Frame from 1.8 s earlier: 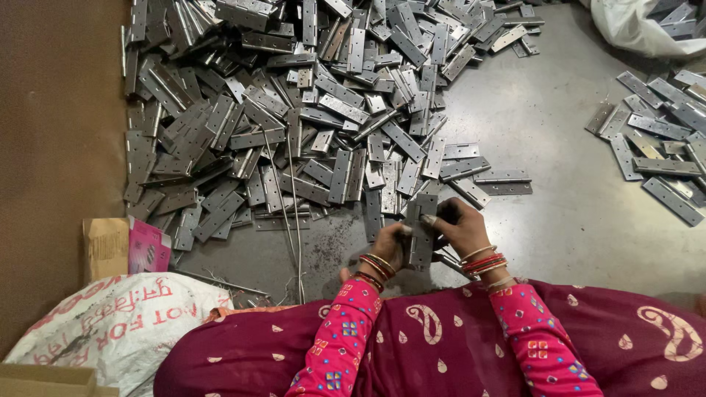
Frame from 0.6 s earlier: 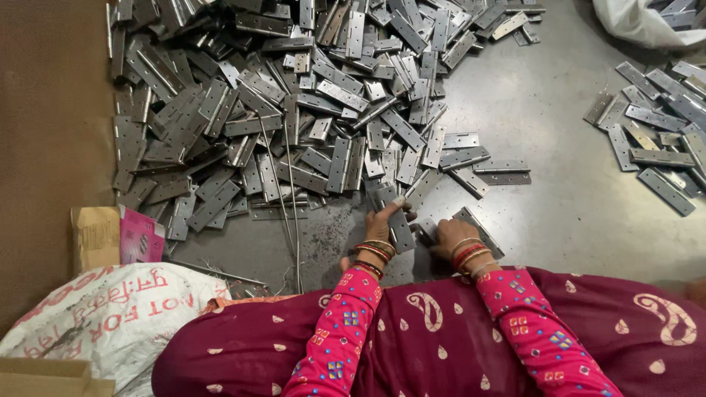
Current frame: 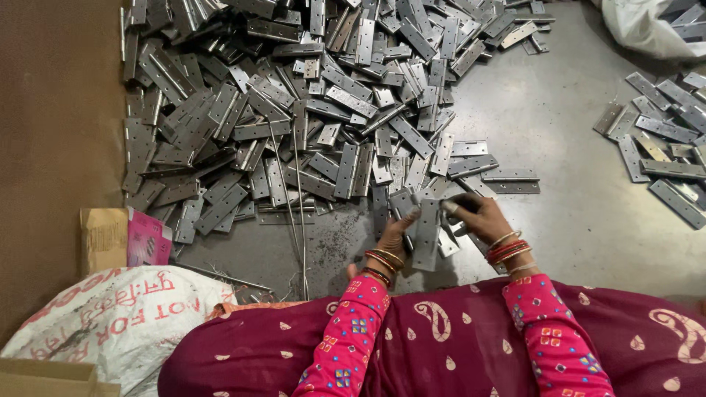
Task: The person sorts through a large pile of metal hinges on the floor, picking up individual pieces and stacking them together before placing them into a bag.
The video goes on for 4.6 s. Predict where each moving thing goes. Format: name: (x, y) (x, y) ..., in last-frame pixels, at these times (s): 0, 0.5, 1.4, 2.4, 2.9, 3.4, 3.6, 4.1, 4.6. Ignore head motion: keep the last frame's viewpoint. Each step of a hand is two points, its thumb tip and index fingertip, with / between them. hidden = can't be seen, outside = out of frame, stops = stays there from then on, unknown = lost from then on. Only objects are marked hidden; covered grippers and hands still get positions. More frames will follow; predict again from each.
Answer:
stack of metal hinges: (413, 224) (413, 228) (410, 231) (409, 230) (407, 228) (410, 229) (425, 224) (427, 225) (415, 228)
left hand: (417, 212)/(421, 208) (406, 210)/(417, 207) (402, 206)/(413, 204) (404, 207)/(409, 205) (401, 207)/(409, 209) (412, 211)/(414, 208) (419, 212)/(412, 204) (431, 254)/(422, 202) (420, 249)/(409, 212)
right hand: (453, 207)/(450, 205) (462, 240)/(475, 228) (460, 181)/(460, 163) (467, 188)/(495, 175) (416, 213)/(454, 178) (443, 198)/(460, 188) (438, 213)/(441, 199) (425, 258)/(426, 199) (420, 248)/(419, 211)

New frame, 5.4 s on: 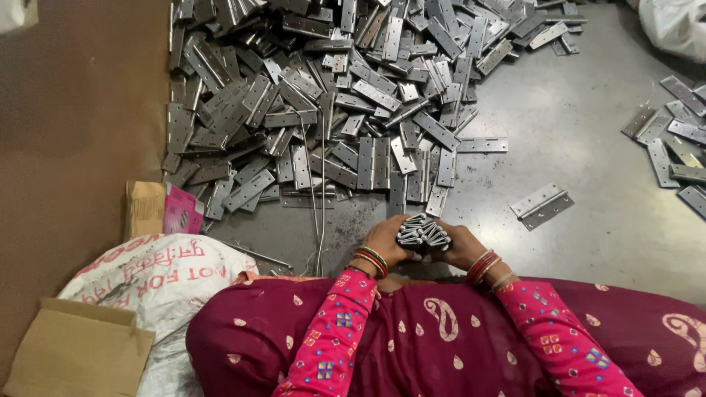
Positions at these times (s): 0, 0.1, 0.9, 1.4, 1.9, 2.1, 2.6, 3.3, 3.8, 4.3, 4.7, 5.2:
stack of metal hinges: (422, 235) (425, 236) (415, 228) (425, 238) (701, 146) outside hidden hidden hidden hidden hidden hidden
steel butt hinge: (542, 206) (542, 206) (542, 206) (542, 206) (542, 206) (542, 206) (543, 205) (474, 209) (470, 189) (455, 203) hidden hidden
left hand: (417, 258)/(411, 217) (419, 254)/(418, 217) (403, 246)/(403, 216) (430, 214)/(416, 207) (429, 204)/(428, 189) (420, 209)/(414, 197) (406, 222)/(392, 203) (399, 222)/(389, 208) (412, 205)/(408, 191) (409, 195)/(408, 203) (408, 201)/(407, 206) (408, 196)/(396, 204)
right hand: (426, 257)/(425, 227) (428, 259)/(426, 223) (420, 257)/(419, 220) (445, 210)/(423, 212) outside outside (519, 209)/(534, 207) (471, 222)/(499, 211) (473, 205)/(478, 201) (458, 199)/(470, 195) (443, 169)/(470, 168) (435, 186)/(439, 190)

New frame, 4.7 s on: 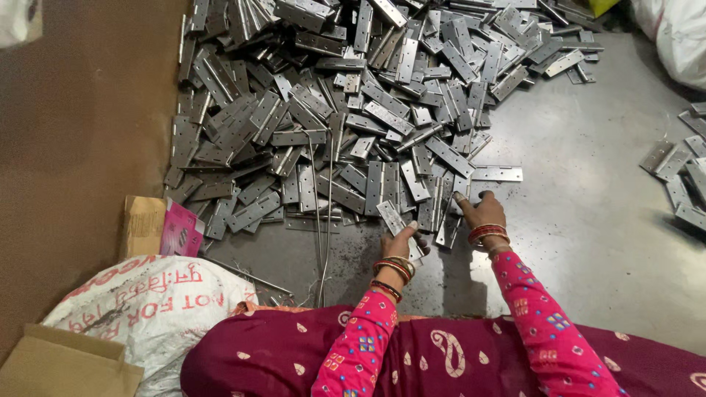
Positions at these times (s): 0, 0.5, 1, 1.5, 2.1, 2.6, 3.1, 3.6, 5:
stack of metal hinges: (402, 229) (408, 233) (384, 222) (410, 229) (402, 226) (395, 222) (412, 227) (408, 228) (355, 220)
left hand: (414, 225)/(414, 230) (415, 219)/(402, 227) (402, 217)/(401, 217) (417, 221)/(415, 217) (415, 218)/(414, 219) (399, 211)/(402, 214) (410, 207)/(424, 217) (390, 214)/(415, 212) (345, 208)/(350, 205)
right hand: (452, 194)/(480, 194) (444, 212)/(447, 215) (428, 223)/(452, 216) (442, 209)/(461, 206) (439, 197)/(456, 203) (438, 221)/(444, 220) (468, 194)/(477, 198) (447, 246)/(463, 227) (381, 191)/(407, 174)

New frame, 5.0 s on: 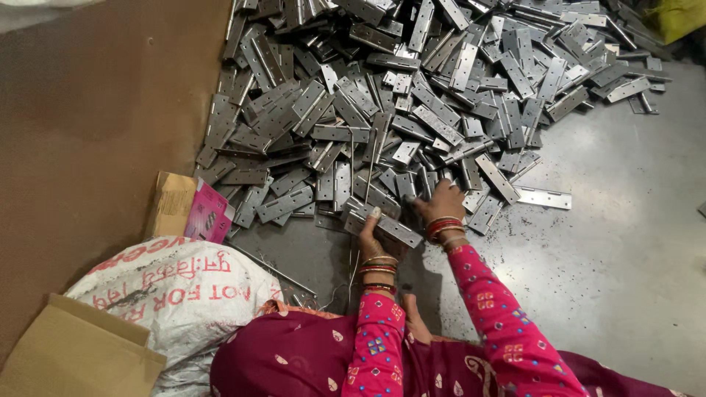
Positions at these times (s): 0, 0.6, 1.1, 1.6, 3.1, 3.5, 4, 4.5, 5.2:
stack of metal hinges: (382, 225) (379, 225) (381, 228) (387, 227) (491, 258) (459, 265) (486, 251) (462, 262) (466, 265)
left hand: (374, 211)/(379, 209) (383, 215)/(379, 214) (389, 213)/(383, 214) (388, 215)/(376, 220) (481, 284)/(488, 221) (440, 280)/(447, 245) (470, 272)/(470, 237) (471, 277)/(457, 240) (464, 288)/(452, 247)
right hand: (412, 198)/(441, 184) (401, 213)/(425, 186) (399, 216)/(418, 211) (393, 207)/(401, 202) (471, 291)/(493, 232) (452, 292)/(464, 245) (473, 267)/(495, 235) (487, 246)/(470, 242) (493, 244)/(465, 244)

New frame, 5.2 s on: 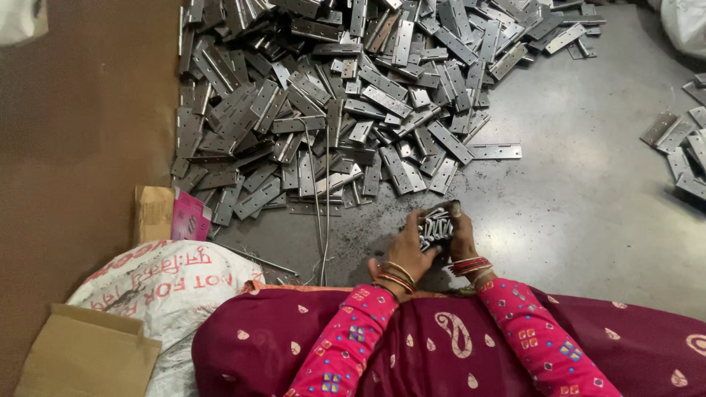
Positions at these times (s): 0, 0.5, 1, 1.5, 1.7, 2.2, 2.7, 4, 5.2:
stack of metal hinges: (437, 227) (442, 231) (438, 226) (443, 226) (432, 221) (474, 215) (441, 212) (701, 169) hidden
bent wire hook: (322, 203) (322, 203) (322, 203) (322, 203) (322, 203) (322, 203) (322, 203) (322, 203) (313, 176)
left hand: (437, 248)/(421, 212) (447, 252)/(425, 217) (438, 244)/(427, 210) (447, 254)/(431, 210) (440, 247)/(420, 209) (453, 245)/(454, 199) (431, 239)/(423, 206) (447, 226)/(448, 187) (323, 213)/(303, 212)
right hand: (458, 203)/(435, 208) (465, 203)/(440, 210) (450, 201)/(445, 207) (470, 200)/(450, 200) (442, 210)/(444, 202) (488, 220)/(495, 198) (435, 215)/(455, 189) outside (449, 239)/(455, 227)

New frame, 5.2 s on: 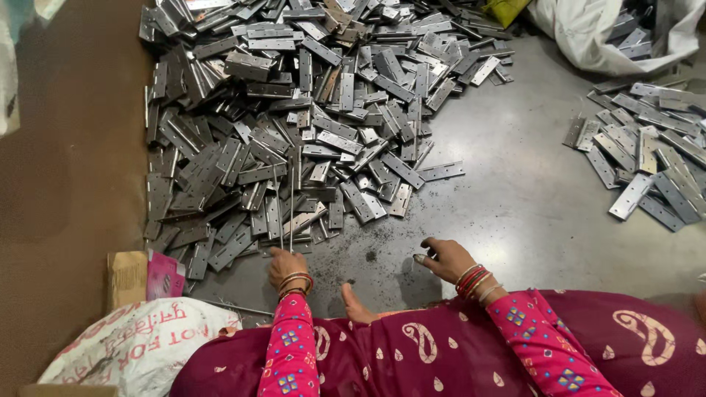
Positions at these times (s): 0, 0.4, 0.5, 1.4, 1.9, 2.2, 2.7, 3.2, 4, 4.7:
bent wire hook: (285, 218) (323, 169) (358, 168) (364, 146) (361, 166) (356, 220) (315, 161) (349, 187) (375, 158) (369, 229)
left hand: (299, 253)/(280, 255) (330, 212)/(332, 209) (362, 208)/(369, 205) (352, 195)/(344, 188) (340, 209)/(335, 203) (327, 283)/(321, 278) (305, 222)/(297, 214) (341, 247)/(332, 232) (353, 206)/(348, 199) (336, 286)/(327, 278)
right hand: (419, 257)/(423, 245) (401, 258)/(401, 250) (393, 262)/(382, 261) (401, 232)/(409, 215) (407, 230)/(416, 208) (415, 227)/(425, 205) (407, 229)/(421, 204) (408, 230)/(421, 203) (414, 218)/(435, 192) (426, 215)/(442, 196)

